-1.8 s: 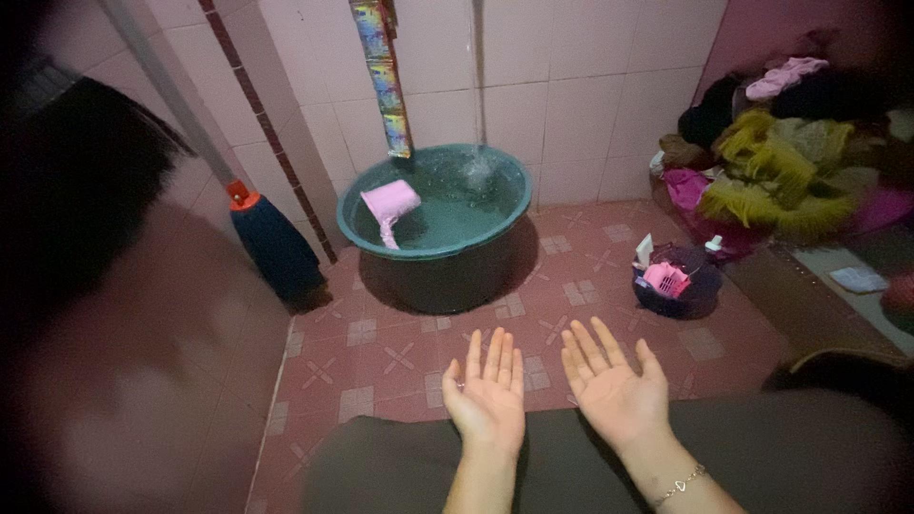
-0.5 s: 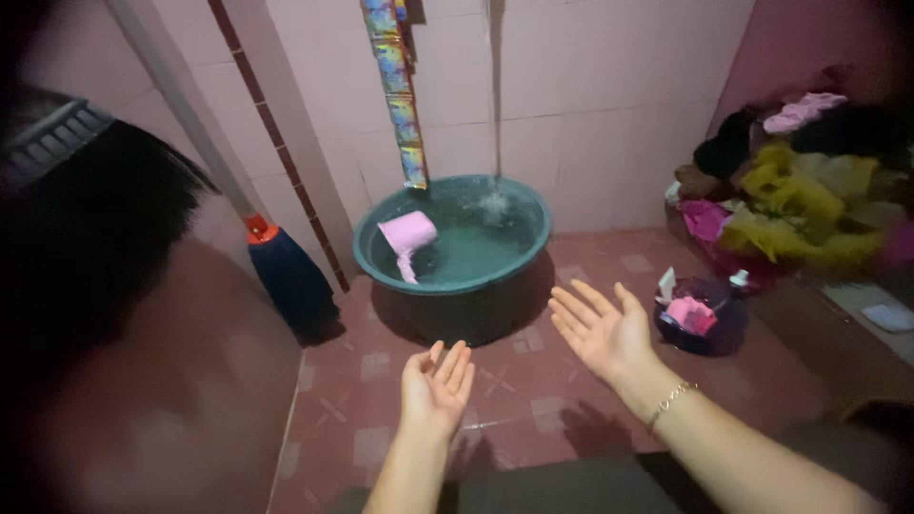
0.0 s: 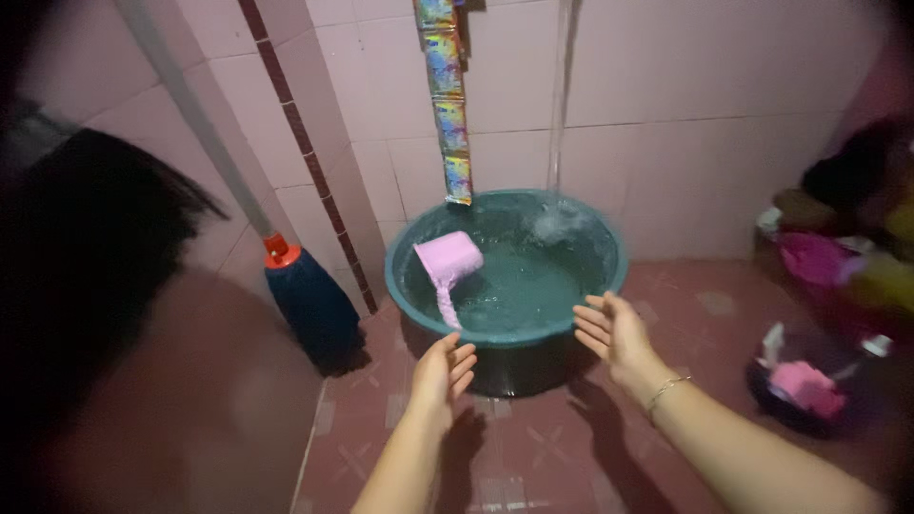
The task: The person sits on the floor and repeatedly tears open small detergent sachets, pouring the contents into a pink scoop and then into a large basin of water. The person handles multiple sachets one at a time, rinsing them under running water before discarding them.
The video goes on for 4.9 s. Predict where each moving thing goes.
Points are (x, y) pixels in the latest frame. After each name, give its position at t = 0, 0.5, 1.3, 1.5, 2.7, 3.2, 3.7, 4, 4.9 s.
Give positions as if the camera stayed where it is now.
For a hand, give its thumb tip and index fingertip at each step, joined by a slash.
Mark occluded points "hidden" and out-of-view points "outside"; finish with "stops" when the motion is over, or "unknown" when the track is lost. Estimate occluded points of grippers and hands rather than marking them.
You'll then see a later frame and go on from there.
single colorful detergent sachet: (458, 181) (458, 181) (458, 181) (458, 181) (458, 181) (439, 206) (444, 197) (466, 189) (509, 216)
strip of colorful detergent sachets: (444, 74) (444, 74) (444, 74) (444, 74) (444, 74) (427, 29) (427, 29) (440, 32) (437, 33)
large teal basin: (507, 283) (507, 283) (499, 266) (494, 261) (491, 244) stops
left hand: (446, 343)/(456, 334) (484, 318)/(467, 295) (492, 318)/(467, 293) (489, 327)/(466, 303) (474, 299)/(469, 295) (474, 167)/(476, 163) (457, 169)/(459, 172) (446, 165)/(451, 154) (497, 149)/(497, 145)
right hand: (611, 294)/(587, 296) (530, 300)/(537, 273) (520, 324)/(527, 299) (517, 323)/(527, 308) (476, 152)/(486, 133) (464, 162)/(459, 150) (465, 179)/(455, 167) (473, 164)/(466, 162) (508, 162)/(503, 172)

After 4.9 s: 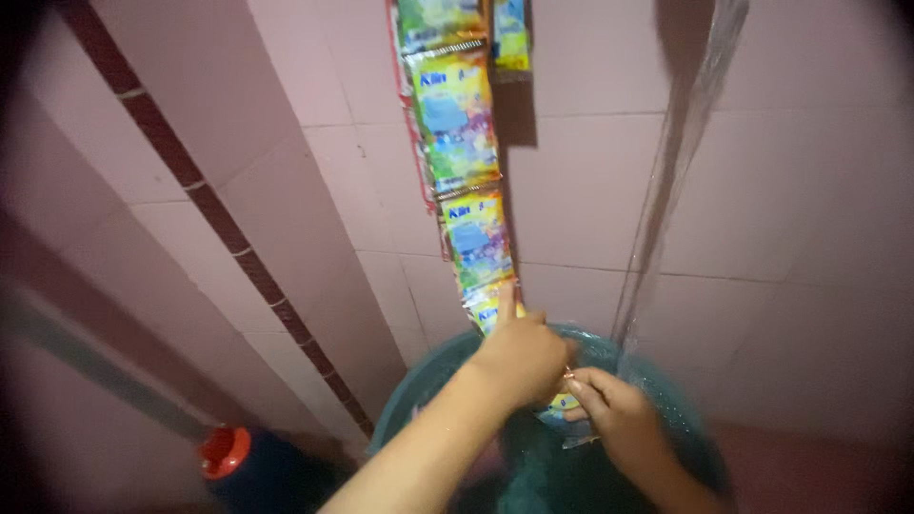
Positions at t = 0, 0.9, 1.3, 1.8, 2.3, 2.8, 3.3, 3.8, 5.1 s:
single colorful detergent sachet: (570, 415) (572, 485) (577, 491) (592, 510) (591, 506) outside (567, 475) (576, 490) outside
strip of colorful detergent sachets: (463, 164) (471, 264) (472, 242) (496, 231) (526, 250) (530, 256) (528, 257) (532, 248) (488, 264)
left hand: (556, 382)/(556, 365) (572, 422)/(571, 413) (562, 429)/(566, 414) (563, 430)/(559, 409) (546, 466)/(562, 427) (566, 445)/(564, 450) (555, 420)/(550, 429) (564, 396)/(572, 406) (508, 461)/(516, 469)
right hand: (574, 383)/(564, 388) (591, 412)/(582, 423) (575, 436)/(564, 432) (579, 460)/(571, 453) (588, 450)/(580, 442) (580, 478)/(578, 478) (569, 482)/(577, 476) (578, 478)/(581, 474) (803, 511)/(789, 504)

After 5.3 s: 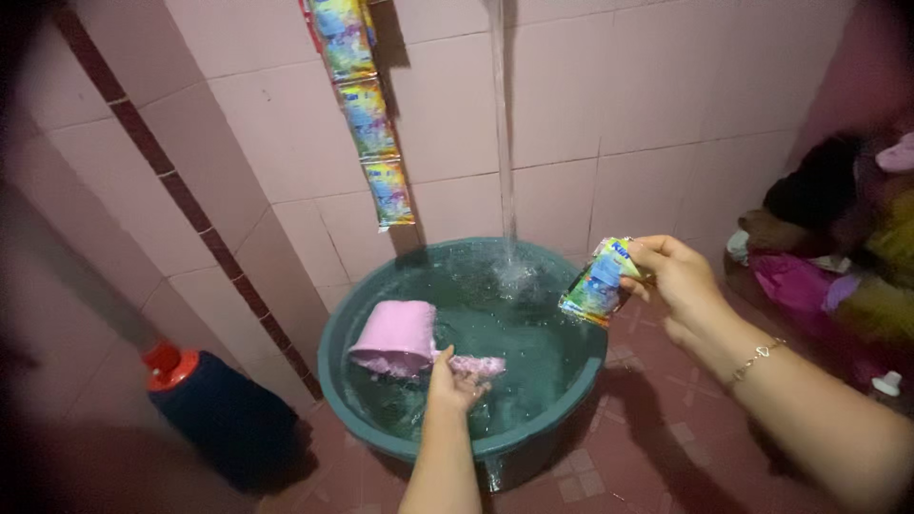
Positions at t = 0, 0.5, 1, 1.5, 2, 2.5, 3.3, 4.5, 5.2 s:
pink heart-shaped scoop: (397, 338) (436, 292) (537, 249) (720, 368) (639, 405) (628, 498) stops
single colorful detergent sachet: (598, 281) (601, 275) (717, 233) (862, 271) (823, 343) (660, 454) (603, 449) (601, 493) (620, 343)
bright pink scrub brush: hidden hidden (851, 457) (851, 457) (851, 457) (851, 457) (851, 457) outside (712, 434)
purple toiletry basket: hidden hidden (833, 434) (833, 434) (833, 434) (833, 434) (818, 433) outside outside
left hand: (452, 352)/(467, 353) (411, 326)/(426, 334) (500, 308)/(502, 316) (626, 375)/(670, 391) (621, 449)/(622, 478) (654, 459)/(647, 436) (592, 446)/(601, 447) (594, 487)/(596, 498) (609, 343)/(607, 341)
right hand: (636, 249)/(629, 251) (636, 242)/(630, 245) (763, 195)/(761, 198) outside (855, 308)/(856, 319) (679, 425)/(672, 425) (808, 470)/(825, 445) outside (688, 482)/(700, 457)

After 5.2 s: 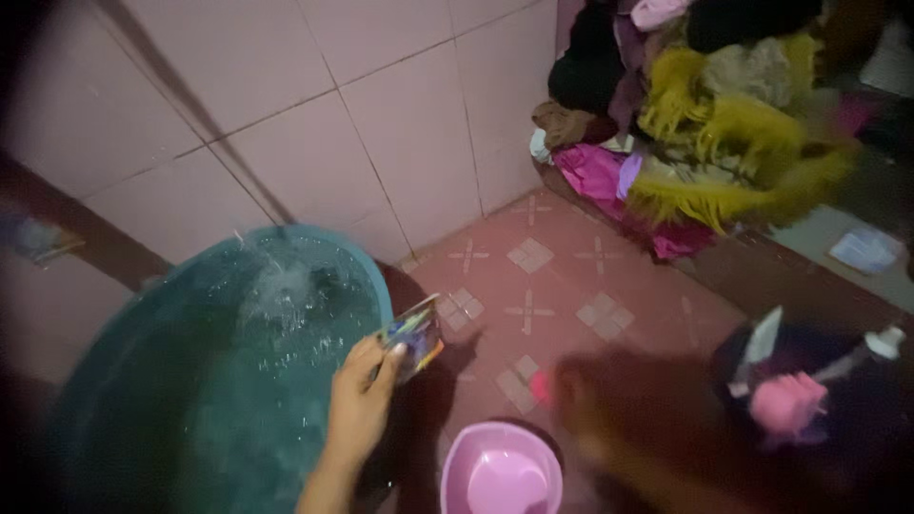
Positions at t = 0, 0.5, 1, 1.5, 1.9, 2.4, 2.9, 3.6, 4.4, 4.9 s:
single colorful detergent sachet: (413, 340) (413, 344) (402, 330) (512, 411) (480, 425) (453, 426) (459, 393) (435, 434) outside outside
large teal basin: (221, 385) (221, 385) (221, 385) (221, 385) (221, 385) (221, 385) (221, 385) (276, 355) outside outside
bright pink scrub brush: (544, 387) (522, 359) (545, 406) stops
black bucket with yellow handle: hidden hidden hidden outside outside (575, 249) (493, 242) stops
left hand: (397, 348)/(400, 341) (400, 351)/(401, 338) (389, 343)/(398, 360) (494, 421)/(504, 426) (461, 437)/(475, 436) (440, 439)/(451, 433) (444, 402)/(455, 403) (403, 447)/(403, 446) outside outside
right hand: (552, 415)/(558, 384) (529, 396)/(531, 361) (641, 420)/(659, 403) outside outside (618, 317)/(602, 321) (526, 295)/(509, 321) (394, 307)/(391, 302) (403, 277)/(427, 284) (401, 336)/(418, 341)

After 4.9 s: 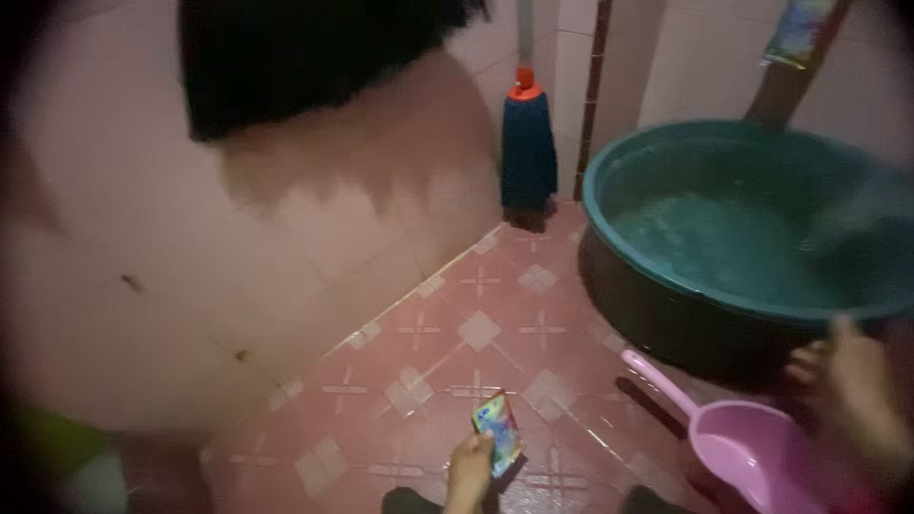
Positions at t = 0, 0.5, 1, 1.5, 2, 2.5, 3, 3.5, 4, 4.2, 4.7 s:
pink heart-shaped scoop: (754, 454) (754, 454) (720, 439) (683, 435) (647, 425) stops
single colorful detergent sachet: (497, 433) (516, 431) (533, 436) (542, 451) (510, 417) (648, 462) (643, 467) (641, 464) (639, 454) (637, 456) (641, 463)
left hand: (489, 434)/(498, 443) (509, 434)/(516, 433) (523, 438)/(531, 443) (530, 453)/(537, 456) (499, 426)/(515, 436) (641, 464)/(640, 458) (632, 506)/(626, 481) (625, 490)/(627, 485) (622, 481)/(629, 487) stops
right hand: (808, 331)/(804, 352) (677, 407)/(672, 364) (715, 409)/(714, 393) (713, 433)/(708, 438) (714, 450)/(709, 473) (667, 496)/(660, 499) outside/(648, 501) (641, 503)/(643, 510) (641, 492)/(641, 502) (647, 483)/(638, 504) (648, 482)/(647, 513)

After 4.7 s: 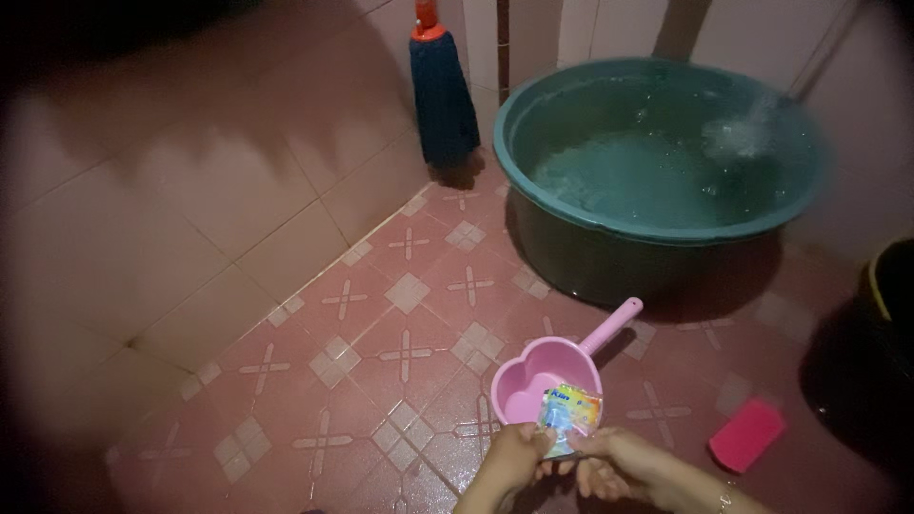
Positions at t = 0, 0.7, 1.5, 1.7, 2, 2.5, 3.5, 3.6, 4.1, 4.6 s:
single colorful detergent sachet: (568, 423) (574, 430) (565, 458) (564, 448) (567, 452) (564, 453) (563, 446) (560, 448) (559, 444) (572, 459)
right hand: (574, 440)/(574, 470) (581, 442)/(583, 461) (578, 456)/(578, 466) (578, 460)/(581, 470) (577, 463)/(583, 470) (575, 461)/(580, 473) (569, 440)/(581, 460) (567, 439)/(584, 459) (565, 432)/(576, 459) (564, 428)/(557, 450)

